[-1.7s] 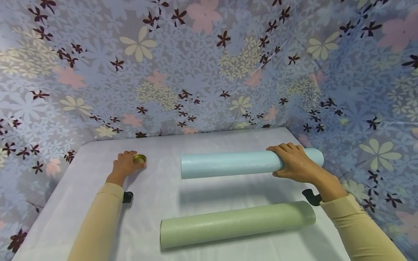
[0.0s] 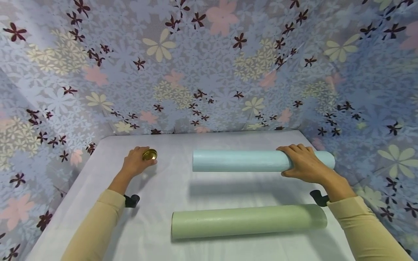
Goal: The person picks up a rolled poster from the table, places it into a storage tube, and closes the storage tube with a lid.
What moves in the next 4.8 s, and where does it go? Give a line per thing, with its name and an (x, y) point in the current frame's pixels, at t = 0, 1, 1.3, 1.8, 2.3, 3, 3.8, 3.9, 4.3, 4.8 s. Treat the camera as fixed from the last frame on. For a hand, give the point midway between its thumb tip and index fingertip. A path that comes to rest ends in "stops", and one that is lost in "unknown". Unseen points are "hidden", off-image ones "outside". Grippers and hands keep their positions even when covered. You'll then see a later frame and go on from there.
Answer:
gold round lid: (150, 154) (151, 155) (153, 157) (161, 159) (170, 161) (179, 161) (185, 162) stops
left hand: (158, 153) (160, 152) (162, 153) (169, 157) (177, 159) (185, 161) (191, 161) stops

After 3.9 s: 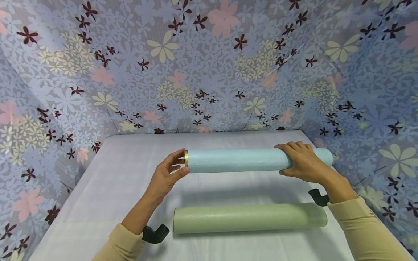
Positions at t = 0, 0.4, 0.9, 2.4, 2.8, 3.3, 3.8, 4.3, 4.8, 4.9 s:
light blue storage tube: (260, 159) (260, 160) (260, 159) (257, 157) (256, 156) (255, 158) (253, 157) (251, 160) (247, 166) (246, 168)
left hand: (192, 159) (191, 159) (190, 159) (186, 154) (186, 150) (202, 154) (206, 158) (204, 161) (203, 167) (203, 169)

